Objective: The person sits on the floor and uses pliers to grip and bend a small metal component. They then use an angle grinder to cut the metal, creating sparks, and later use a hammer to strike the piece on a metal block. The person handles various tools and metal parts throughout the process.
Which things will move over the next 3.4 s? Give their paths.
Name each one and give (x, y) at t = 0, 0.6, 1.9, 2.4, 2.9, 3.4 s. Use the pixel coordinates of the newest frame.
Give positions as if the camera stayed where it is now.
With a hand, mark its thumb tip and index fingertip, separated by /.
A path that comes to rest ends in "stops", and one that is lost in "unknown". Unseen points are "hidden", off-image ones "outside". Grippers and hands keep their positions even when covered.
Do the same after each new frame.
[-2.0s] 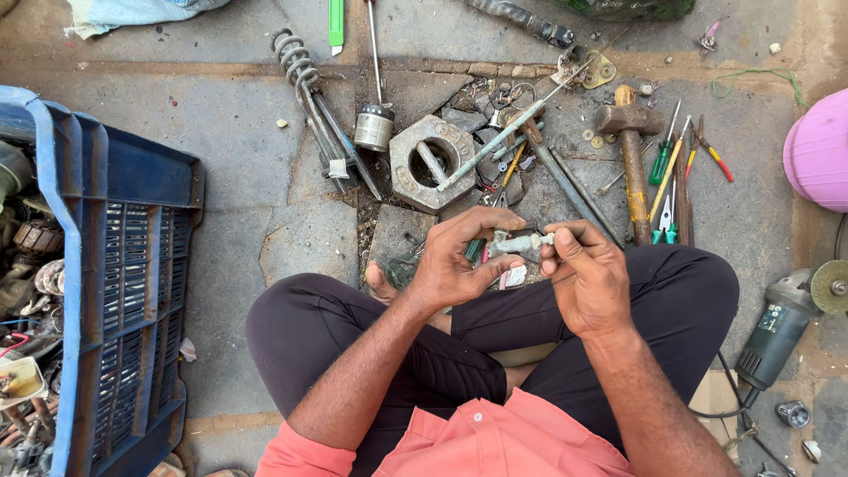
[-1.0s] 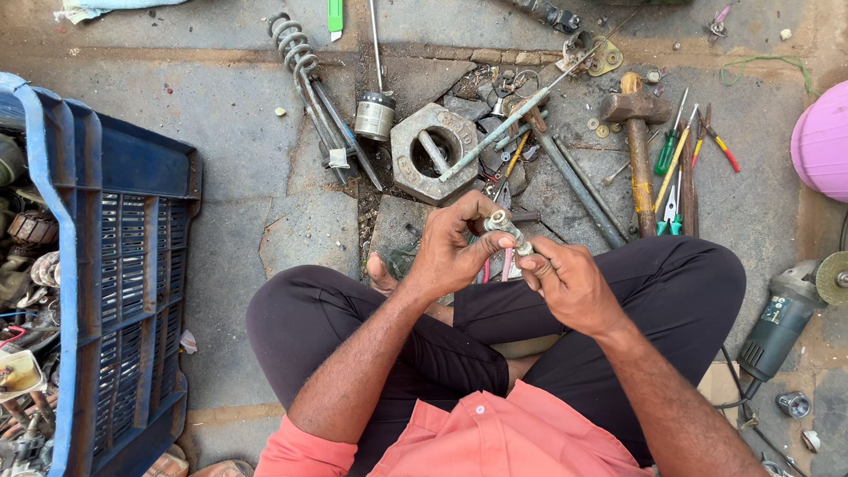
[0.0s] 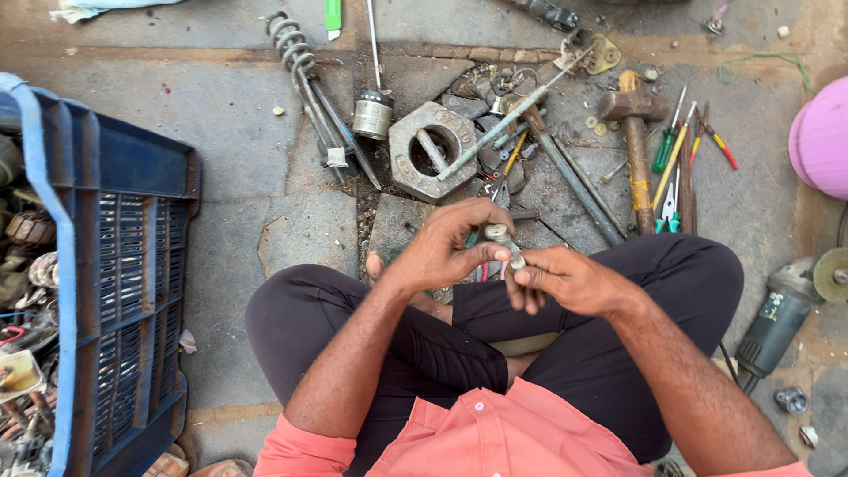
small grey metal valve fitting: (505, 244) (432, 161) (450, 179) (454, 189) (475, 212) (529, 260)
pliers with red and pink handles: (494, 260) (494, 260) (493, 265) (501, 263) (578, 305) (811, 475)
left hand: (509, 255)/(507, 231) (429, 163)/(429, 162) (464, 190)/(445, 172) (467, 196)/(456, 187) (478, 216)/(470, 206) (547, 286)/(504, 267)
right hand: (513, 275)/(511, 297) (509, 244)/(544, 244) (494, 268)/(476, 232) (495, 258)/(480, 243) (511, 272)/(499, 253) (561, 315)/(586, 257)

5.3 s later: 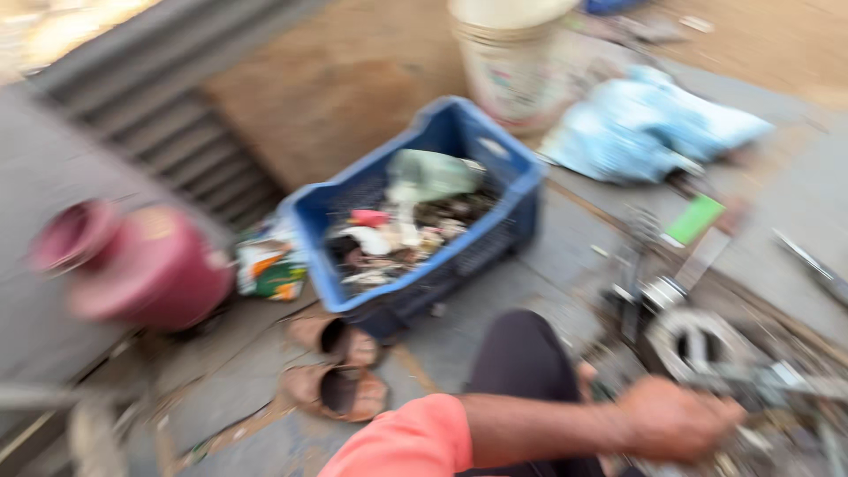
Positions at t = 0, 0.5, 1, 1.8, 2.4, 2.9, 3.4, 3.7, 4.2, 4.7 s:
small grey metal valve fitting: hidden hidden hidden (698, 418) (680, 476) (668, 474) (721, 425) (709, 432) (667, 451) outside
pliers with red and pink handles: hidden hidden hidden (705, 476) outside outside outside outside outside outside

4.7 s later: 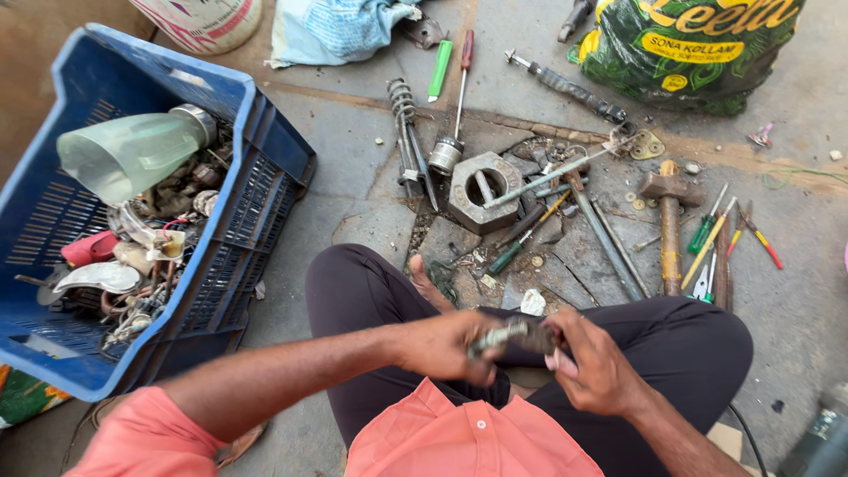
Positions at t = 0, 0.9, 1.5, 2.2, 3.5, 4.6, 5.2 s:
small grey metal valve fitting: (496, 339) (508, 268) (508, 320) (508, 348) (473, 288) (465, 251) (496, 251)
pliers with red and pink handles: (551, 348) (550, 308) (580, 326) (562, 339) (520, 297) (466, 309) (529, 291)
left hand: (493, 384)/(484, 360) (496, 265)/(494, 266) (492, 346)/(492, 335) (521, 367)/(524, 356) (465, 281)/(457, 273) (457, 236)/(458, 227) (471, 270)/(483, 248)
right hand: (552, 360)/(549, 327) (537, 345)/(541, 314) (579, 330)/(577, 291) (570, 337)/(578, 289) (518, 302)/(527, 273) (451, 336)/(464, 314) (512, 330)/(516, 300)

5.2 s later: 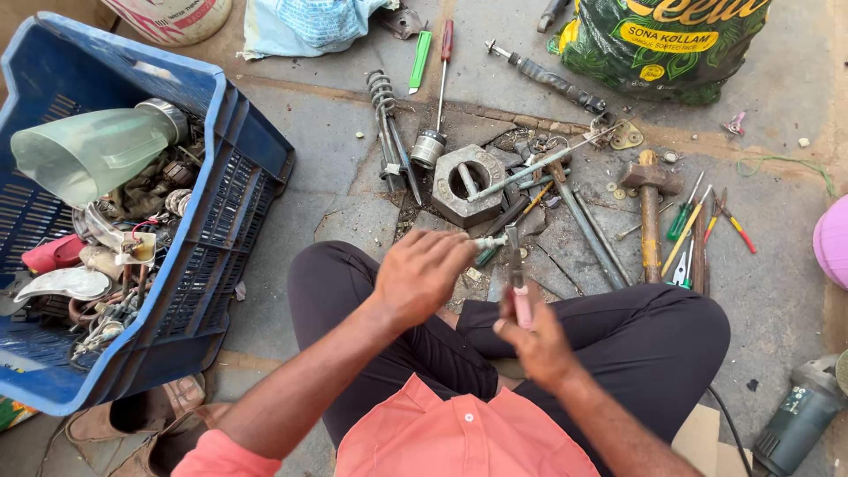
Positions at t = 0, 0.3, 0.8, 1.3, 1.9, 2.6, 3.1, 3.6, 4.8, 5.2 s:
small grey metal valve fitting: (486, 242) (471, 252) (480, 251) (481, 250) (483, 245) (479, 251) (481, 259) (470, 259) (474, 253) (479, 251)
pliers with red and pink handles: (518, 282) (520, 286) (519, 300) (528, 290) (533, 285) (524, 291) (520, 294) (516, 300) (511, 301) (509, 305)
left hand: (462, 261)/(474, 240) (464, 276)/(446, 228) (451, 260)/(460, 241) (465, 253)/(478, 256) (473, 264)/(481, 251) (480, 261)/(471, 243) (474, 261)/(478, 258) (456, 240)/(472, 266) (469, 266)/(458, 239) (500, 262)/(479, 245)
right hand: (502, 322)/(506, 291) (506, 324)/(513, 297) (506, 344)/(500, 314) (518, 325)/(526, 290) (514, 328)/(516, 296) (506, 340)/(509, 310) (505, 337)/(510, 302) (506, 333)/(515, 292) (496, 349)/(495, 319) (491, 350)/(483, 314)

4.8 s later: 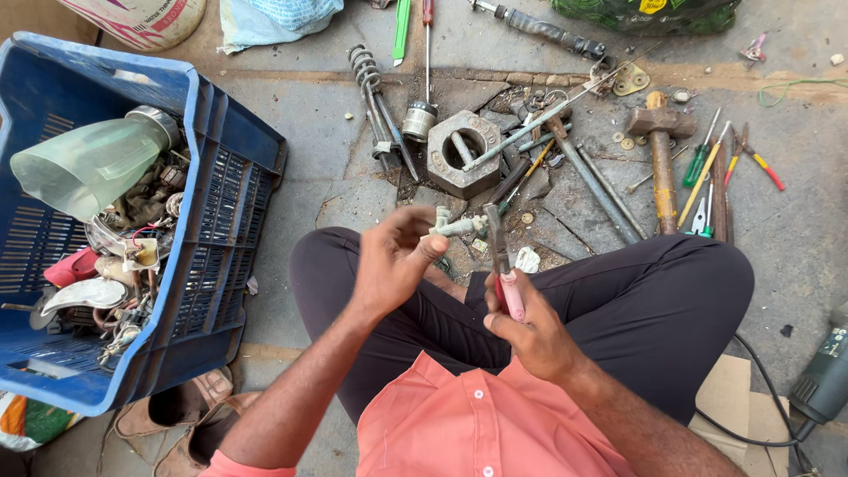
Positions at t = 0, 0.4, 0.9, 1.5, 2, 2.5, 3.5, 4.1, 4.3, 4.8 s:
small grey metal valve fitting: (456, 227) (457, 225) (462, 248) (457, 267) (439, 261) (439, 242) (457, 254) (445, 269) (443, 269) (455, 263)
pliers with red and pink handles: (504, 272) (501, 276) (485, 306) (488, 310) (479, 299) (492, 281) (496, 284) (499, 272) (500, 271) (511, 269)
left hand: (450, 241)/(439, 214) (479, 234)/(457, 218) (471, 267)/(471, 240) (458, 288)/(469, 267) (455, 276)/(449, 247) (441, 257)/(435, 232) (464, 269)/(454, 234) (455, 279)/(461, 257) (453, 282)/(462, 254) (460, 274)/(456, 245)
right hand: (492, 322)/(488, 292) (485, 324)/(475, 288) (507, 346)/(468, 329) (511, 355)/(472, 333) (486, 352)/(457, 323) (474, 329)/(471, 295) (498, 304)/(505, 262) (510, 283)/(506, 231) (509, 282)/(509, 229) (520, 279)/(523, 227)

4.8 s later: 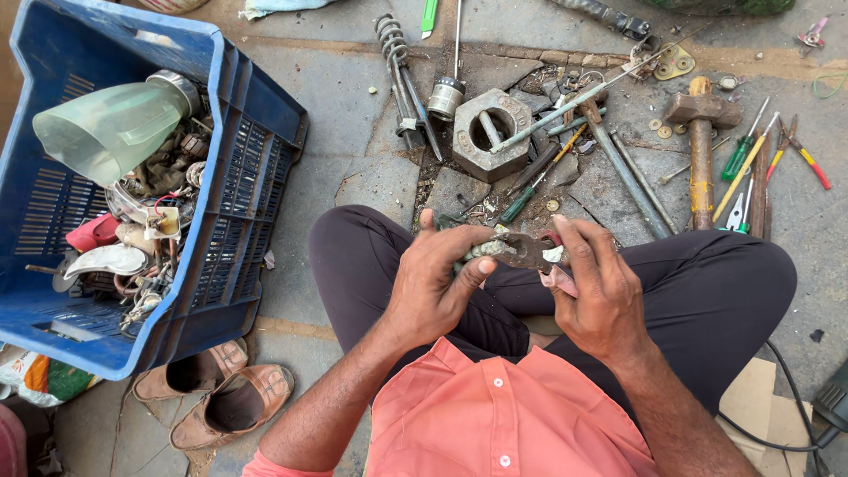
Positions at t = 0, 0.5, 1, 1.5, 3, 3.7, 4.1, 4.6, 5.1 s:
small grey metal valve fitting: (488, 249) (486, 231) (479, 235) (483, 225) (476, 230) (463, 233) (464, 244) (456, 234) (459, 246)
pliers with red and pink handles: (543, 258) (530, 268) (532, 271) (524, 268) (521, 275) (525, 278) (536, 274) (529, 273) (518, 281)
left hand: (493, 261)/(490, 230) (479, 249)/(477, 227) (489, 260)/(470, 223) (468, 235)/(471, 212) (456, 249)/(470, 232) (465, 246)/(455, 229) (455, 244)/(455, 232) (460, 245)/(450, 229) (472, 257)/(456, 235)
right hand: (551, 270)/(560, 215) (517, 282)/(533, 250) (516, 283)/(530, 251) (509, 297)/(513, 281) (510, 308)/(511, 294) (514, 296)/(522, 272) (531, 279)/(547, 244) (517, 296)/(522, 264) (510, 310)/(509, 280)

